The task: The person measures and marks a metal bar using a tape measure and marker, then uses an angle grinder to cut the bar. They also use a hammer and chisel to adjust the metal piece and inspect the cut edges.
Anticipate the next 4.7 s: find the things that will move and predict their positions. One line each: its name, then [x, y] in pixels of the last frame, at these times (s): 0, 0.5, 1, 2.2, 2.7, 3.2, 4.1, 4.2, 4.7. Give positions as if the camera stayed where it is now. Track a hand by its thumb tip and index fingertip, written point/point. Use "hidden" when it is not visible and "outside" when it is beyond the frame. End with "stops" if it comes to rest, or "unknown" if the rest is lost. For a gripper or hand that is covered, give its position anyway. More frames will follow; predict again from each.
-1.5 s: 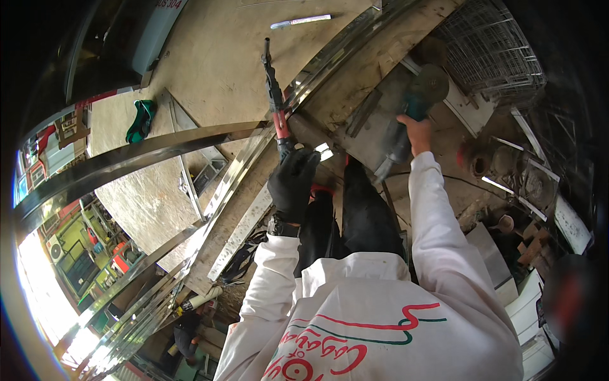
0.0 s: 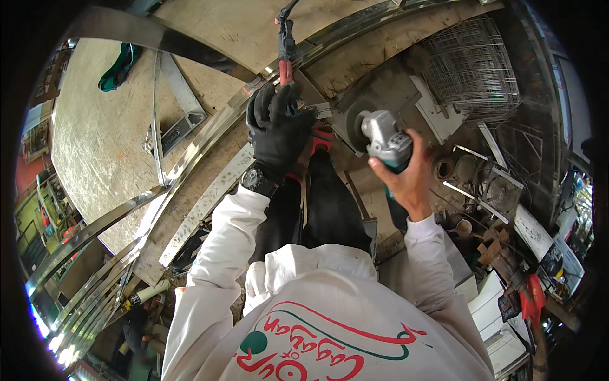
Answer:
teal angle grinder: [388, 150] [373, 174] [369, 161] [367, 162] [371, 161] [377, 126] [374, 122] [373, 122] [374, 113]
left hand: [311, 121]/[311, 111] [321, 125]/[319, 114] [325, 118]/[321, 108] [321, 120]/[318, 108] stops
right hand: [372, 160]/[405, 130] [372, 157]/[372, 146] [373, 148]/[362, 149] [355, 167]/[383, 144] [357, 167]/[389, 143] [361, 136]/[395, 110] [359, 135]/[396, 102] [359, 135]/[396, 102] [359, 127]/[397, 96]

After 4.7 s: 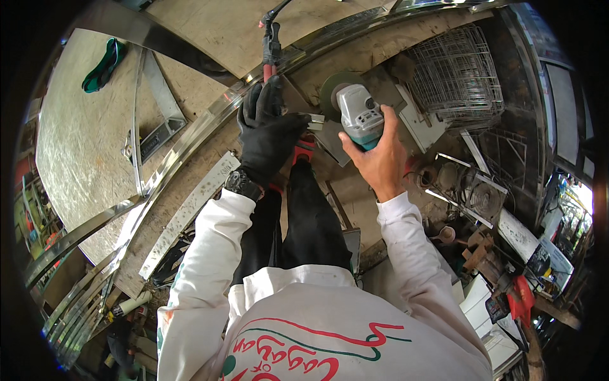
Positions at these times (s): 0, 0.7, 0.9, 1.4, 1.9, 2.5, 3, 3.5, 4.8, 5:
teal angle grinder: [360, 122] [374, 116] [380, 138] [372, 157] [371, 161] [358, 145] [358, 149] [354, 156] [403, 172] [405, 181]
short steel tube piece: [315, 122] [312, 121] [312, 126] [314, 128] [308, 118] [304, 115] [306, 115] [303, 117] hidden hidden
left hand: [302, 132]/[304, 119] [306, 136]/[306, 121] [303, 133]/[306, 122] [301, 126]/[301, 116] [292, 128]/[297, 112] [299, 129]/[293, 119] [301, 126]/[293, 119] [297, 132]/[288, 122] [306, 135]/[306, 118] [294, 138]/[293, 125]
right hand: [344, 136]/[384, 104] [354, 124]/[395, 101] [362, 144]/[397, 125] [356, 168]/[389, 142] [355, 170]/[387, 141] [344, 161]/[376, 125] [346, 168]/[375, 126] [340, 174]/[371, 136] [393, 172]/[419, 147] [398, 182]/[418, 160]

